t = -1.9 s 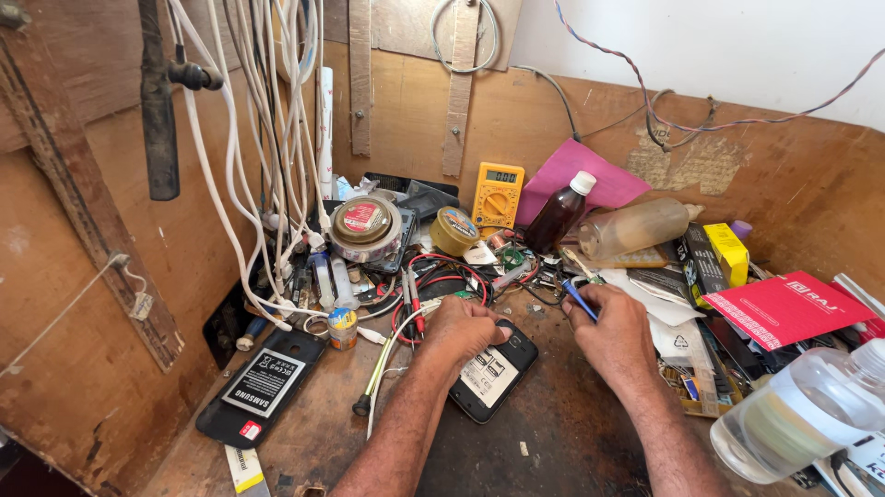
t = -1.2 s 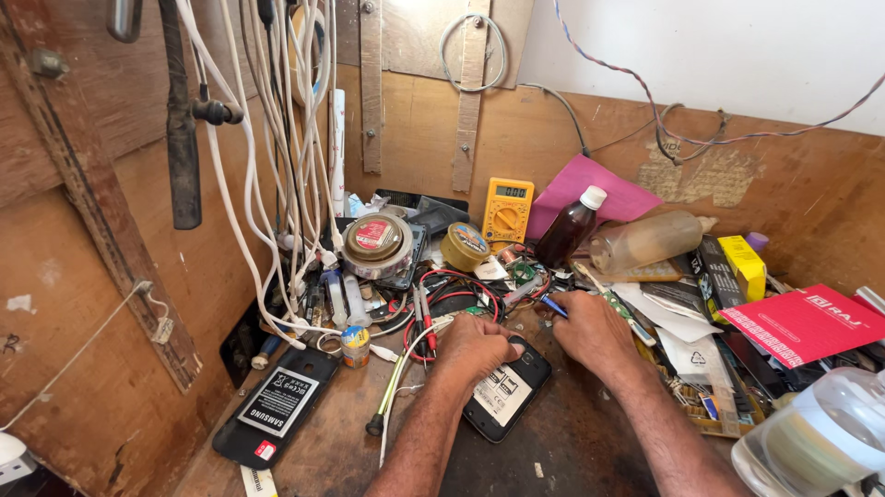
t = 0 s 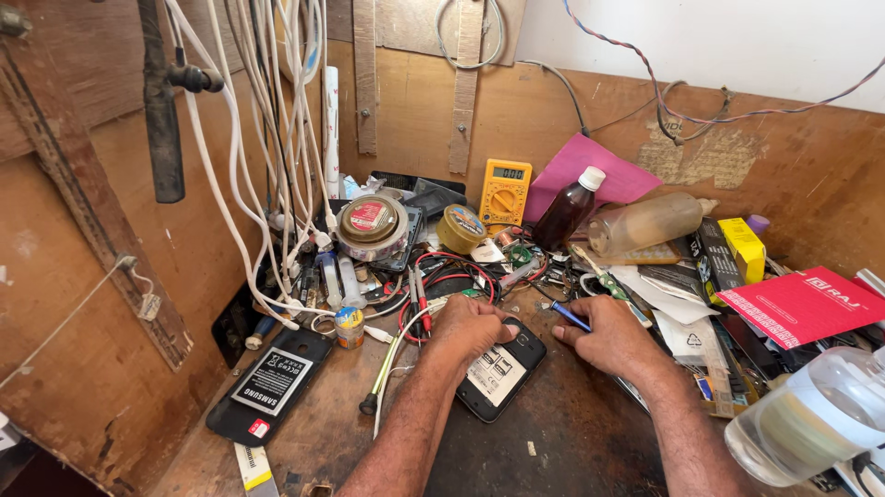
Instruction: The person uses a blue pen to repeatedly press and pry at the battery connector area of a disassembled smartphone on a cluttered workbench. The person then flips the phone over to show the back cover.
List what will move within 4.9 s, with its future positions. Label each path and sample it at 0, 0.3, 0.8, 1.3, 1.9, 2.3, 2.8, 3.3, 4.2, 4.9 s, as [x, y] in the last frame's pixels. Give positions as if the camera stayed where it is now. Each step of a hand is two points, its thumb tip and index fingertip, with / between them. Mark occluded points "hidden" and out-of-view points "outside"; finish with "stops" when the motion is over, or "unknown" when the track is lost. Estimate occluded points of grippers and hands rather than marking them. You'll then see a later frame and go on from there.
smartphone with white front and open black back: [499, 370] [499, 371] [502, 369] [501, 368] [499, 368] [499, 369] [495, 362] [505, 345] [501, 356] [502, 359]
blue pen-like screwdriver: [571, 316] [544, 298] [534, 303] [541, 301] [535, 303] [530, 310] [553, 279] [559, 282] [545, 294] [530, 302]
left hand: [513, 335]/[508, 323] [516, 336]/[504, 323] [517, 336]/[509, 328] [517, 335]/[505, 323] [516, 335]/[510, 326] [515, 336]/[510, 324] [515, 320]/[517, 311] [523, 303]/[526, 285] [508, 310]/[515, 304] [508, 312]/[507, 309]
right hand: [556, 331]/[563, 322] [524, 309]/[521, 304] [519, 316]/[513, 312] [520, 315]/[517, 316] [516, 314]/[515, 318] [519, 315]/[521, 306] [538, 285]/[530, 292] [543, 280]/[546, 283] [529, 296]/[534, 293] [516, 306]/[521, 299]

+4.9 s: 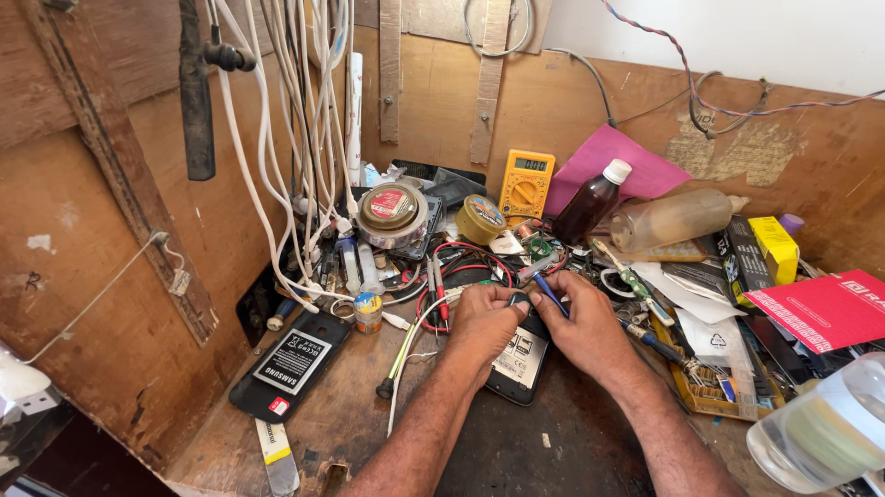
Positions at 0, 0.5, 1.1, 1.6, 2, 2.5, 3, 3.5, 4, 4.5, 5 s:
blue pen-like screwdriver: [549, 294] [593, 256] [578, 272] [572, 275] [570, 275] [568, 279] [563, 278] stops
right hand: [535, 297]/[540, 291] [575, 260]/[574, 249] [583, 264]/[597, 241] [574, 265]/[585, 244] [572, 268]/[584, 246] [570, 268]/[581, 248] [560, 268]/[571, 254] [545, 269]/[563, 258] [543, 272]/[563, 256] [549, 274]/[563, 246] [543, 275]/[562, 256]

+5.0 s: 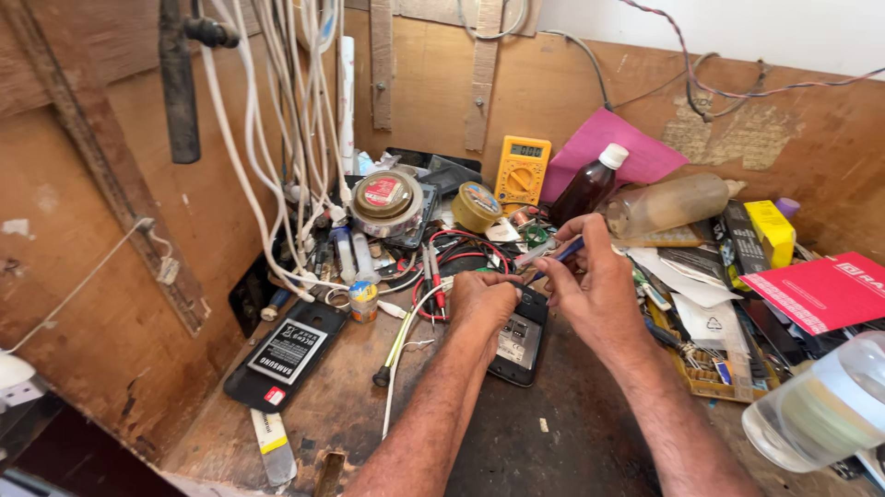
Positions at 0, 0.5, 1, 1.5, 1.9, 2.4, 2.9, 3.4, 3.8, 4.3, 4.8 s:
smartphone with white front and open black back: [517, 335] [517, 334] [520, 329] [520, 328] [517, 334] [519, 335] [522, 337] [520, 339] [519, 333] [517, 329] [526, 318]
blue pen-like screwdriver: [557, 258] [560, 256] [560, 257] [548, 260] [539, 264] [543, 263] [544, 261] [556, 263] [614, 298] hidden hidden
left hand: [519, 295]/[524, 283] [518, 294]/[523, 281] [515, 291]/[519, 283] [523, 302]/[523, 288] [517, 307]/[518, 290] [519, 306]/[517, 291] [521, 308]/[523, 292] [524, 305]/[524, 290] [521, 300]/[516, 282] [509, 292]/[512, 266] [518, 299]/[523, 279]
right hand: [541, 260]/[560, 241] [540, 257]/[566, 238] [545, 256]/[564, 230] [535, 265]/[550, 231] [523, 261]/[538, 234] [524, 261]/[547, 235] [530, 263]/[549, 238] [534, 257]/[564, 244] [606, 288]/[620, 291] [555, 300]/[562, 299] [549, 302]/[557, 293]

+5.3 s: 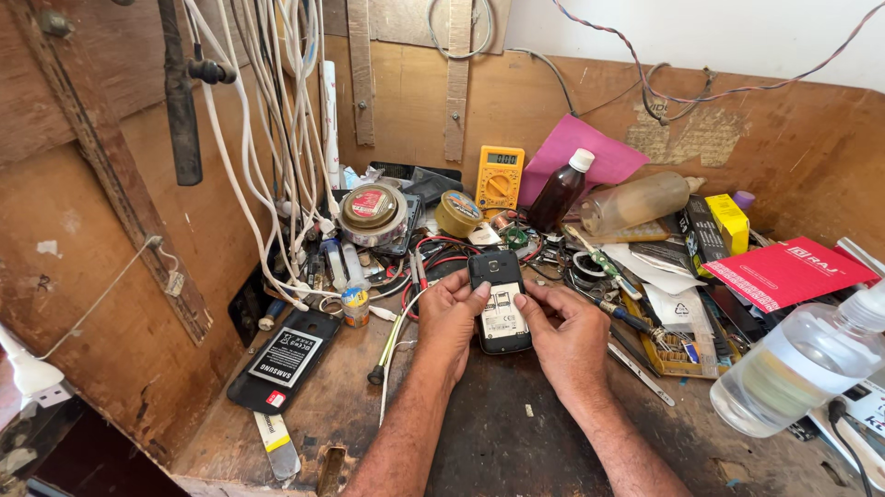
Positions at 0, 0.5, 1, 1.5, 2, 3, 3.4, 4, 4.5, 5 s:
smartphone with white front and open black back: [501, 302] [495, 298] [490, 299] [491, 289] [497, 299] [485, 300] [486, 299] [505, 293] [516, 289] [512, 298]
left hand: [489, 285]/[490, 269] [481, 282]/[484, 266] [479, 283]/[479, 265] [478, 276]/[488, 262] [485, 271]/[499, 259] [459, 274]/[470, 250] [460, 272]/[470, 249] [483, 279]/[489, 263] [505, 297]/[505, 275] [495, 300]/[497, 284]
right hand: [520, 299]/[525, 281] [514, 296]/[526, 275] [507, 296]/[513, 279] [506, 299]/[516, 296] [496, 311]/[503, 302] [508, 300]/[505, 269] [508, 302]/[505, 272] [530, 291]/[524, 276] [540, 289]/[536, 282] [527, 299]/[534, 278]

